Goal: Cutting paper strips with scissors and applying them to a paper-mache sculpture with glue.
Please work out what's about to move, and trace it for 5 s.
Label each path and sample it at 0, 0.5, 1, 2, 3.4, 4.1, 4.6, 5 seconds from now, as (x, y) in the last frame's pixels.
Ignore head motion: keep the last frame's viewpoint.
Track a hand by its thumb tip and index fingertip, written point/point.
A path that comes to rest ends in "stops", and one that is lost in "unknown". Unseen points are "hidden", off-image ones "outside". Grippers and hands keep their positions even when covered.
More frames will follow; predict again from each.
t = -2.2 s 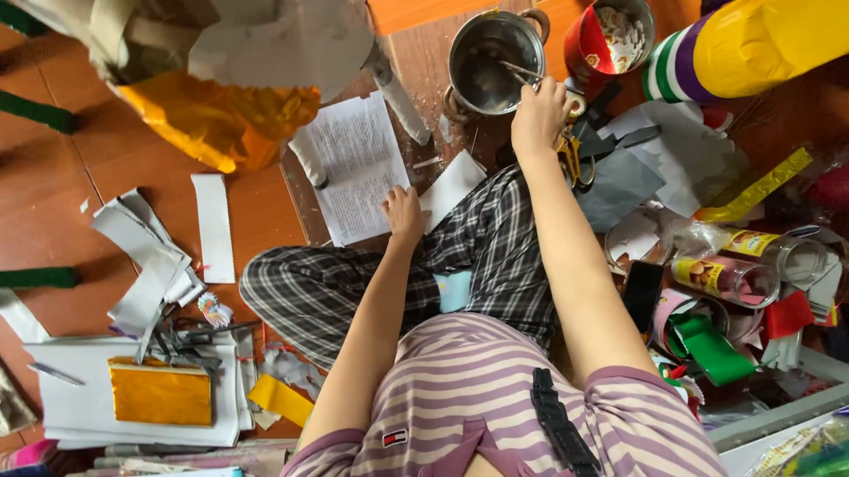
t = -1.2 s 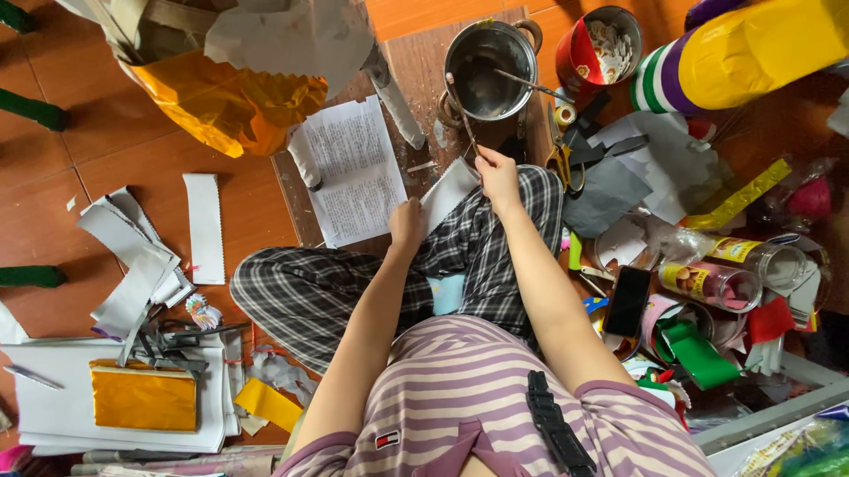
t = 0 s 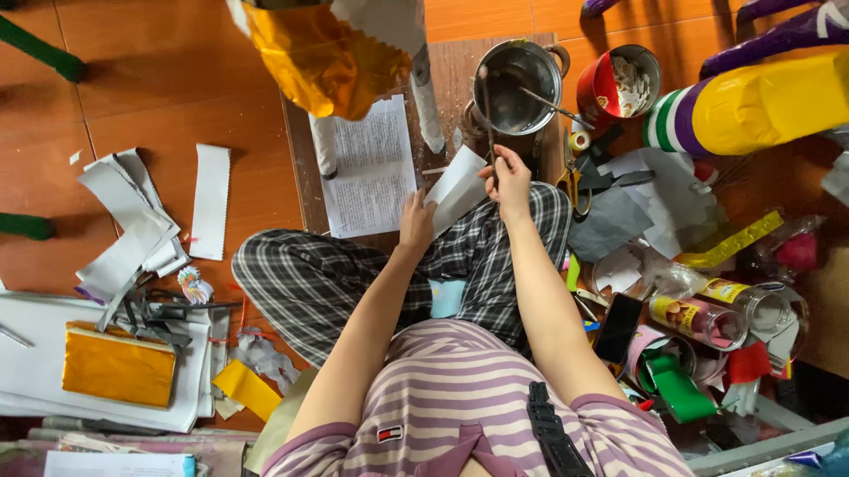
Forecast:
thin glue brush: (488, 122) (452, 211) (379, 184) hidden (405, 176) (519, 139) (502, 123) (502, 123)
white paper strip: (452, 187) (393, 192) (394, 188) (391, 181) (398, 191) (404, 169) (389, 160) (363, 179)
left hand: (426, 212)/(431, 208) (395, 202)/(388, 203) (398, 206)/(391, 208) (387, 203)/(391, 206) (394, 203)/(392, 208) (388, 174)/(403, 168) (367, 160)/(392, 167) (343, 189)/(317, 159)
right hand: (500, 158)/(495, 145) (453, 211)/(449, 201) (403, 200)/(398, 191) (445, 262)/(437, 255) (436, 210)/(420, 194) (526, 173)/(525, 154) (401, 179)/(401, 175) (401, 177)/(394, 183)

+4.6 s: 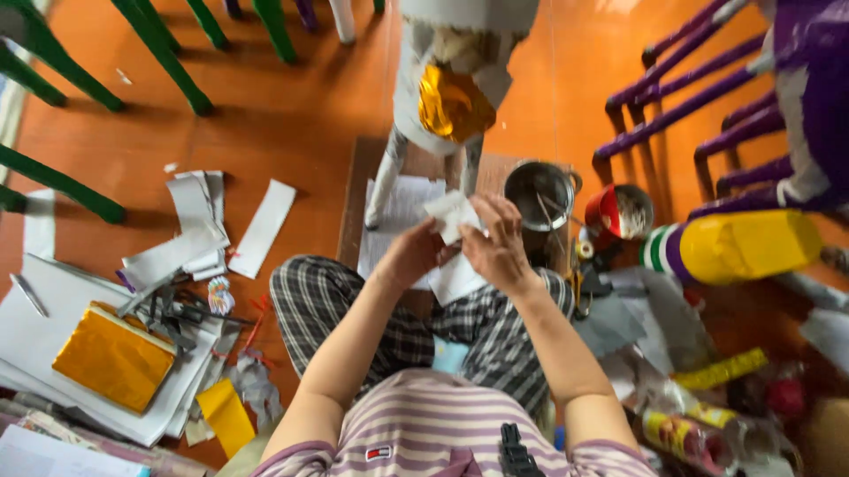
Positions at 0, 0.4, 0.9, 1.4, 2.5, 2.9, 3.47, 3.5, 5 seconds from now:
white paper strip: (454, 216) (446, 214) (490, 37) outside (476, 11) (479, 21) hidden hidden hidden
white paper strip with serrated edge: (263, 228) (263, 228) (263, 228) (263, 228) (263, 228) (263, 228) (263, 228) (263, 228) (371, 253)
left hand: (436, 212)/(454, 222) (424, 221)/(414, 193) outside/(403, 12) outside (397, 16)/outside (438, 34)/outside (237, 235)/(239, 230) (232, 250)/(236, 246) (389, 298)/(366, 279)
right hand: (461, 231)/(463, 227) (483, 211)/(478, 213) (617, 7)/(587, 32) outside (550, 28)/outside (505, 52)/outside (510, 254)/(502, 243) (507, 272)/(497, 262) (376, 248)/(384, 237)

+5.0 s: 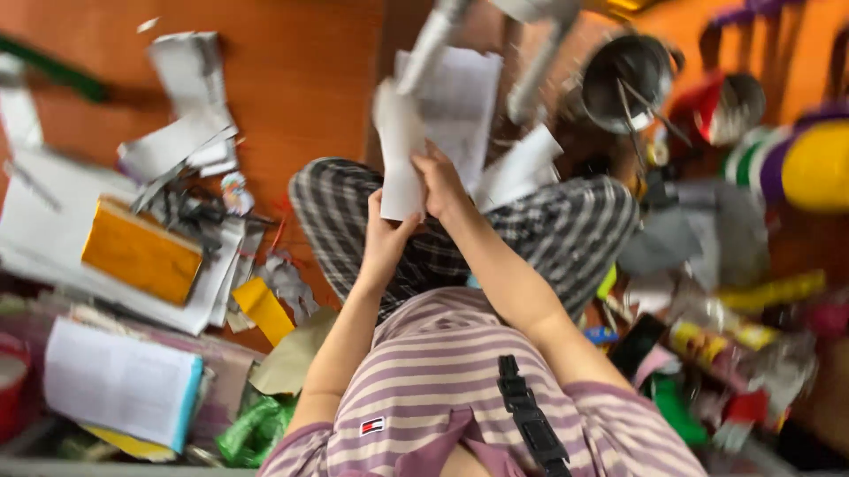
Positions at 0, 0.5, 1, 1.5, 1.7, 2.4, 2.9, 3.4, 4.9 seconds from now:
white paper strip with serrated edge: (399, 151) (440, 223) (446, 228) (467, 172) (474, 179) (470, 199) (480, 219) (488, 220) (463, 212)
gold-handled scissors: (652, 209) (652, 209) (635, 200) (667, 220) (649, 249) (552, 270) (532, 267) (528, 263) (565, 263)
left hand: (426, 216)/(398, 190) (438, 158)/(456, 161) (473, 180)/(490, 186) (486, 171)/(482, 160) (488, 173)/(487, 153) (478, 206)/(487, 170) (480, 227)/(491, 200) (492, 227)/(511, 198) (491, 191)/(494, 195)
right hand: (408, 150)/(417, 133) (480, 267)/(488, 221) (613, 214)/(646, 191) (633, 242)/(669, 216) (611, 250)/(614, 232) (583, 280)/(507, 255) (566, 268)/(494, 255) (519, 272)/(500, 262) (569, 283)/(526, 253)

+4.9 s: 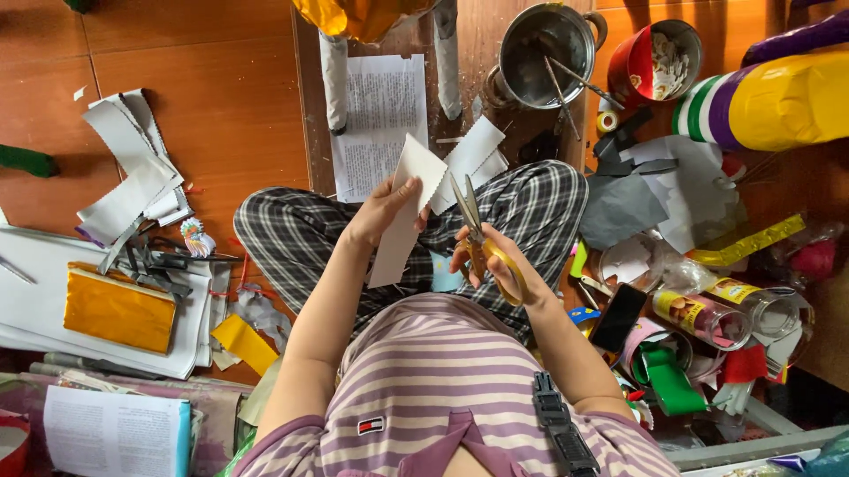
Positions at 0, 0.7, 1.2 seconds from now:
white paper strip with serrated edge: (406, 205) (411, 203) (433, 209)
left hand: (418, 181)/(426, 183) (421, 192)/(435, 201) (428, 208)/(442, 209)
right hand: (492, 260)/(457, 237) (503, 251)/(459, 238) (507, 234)/(454, 228)

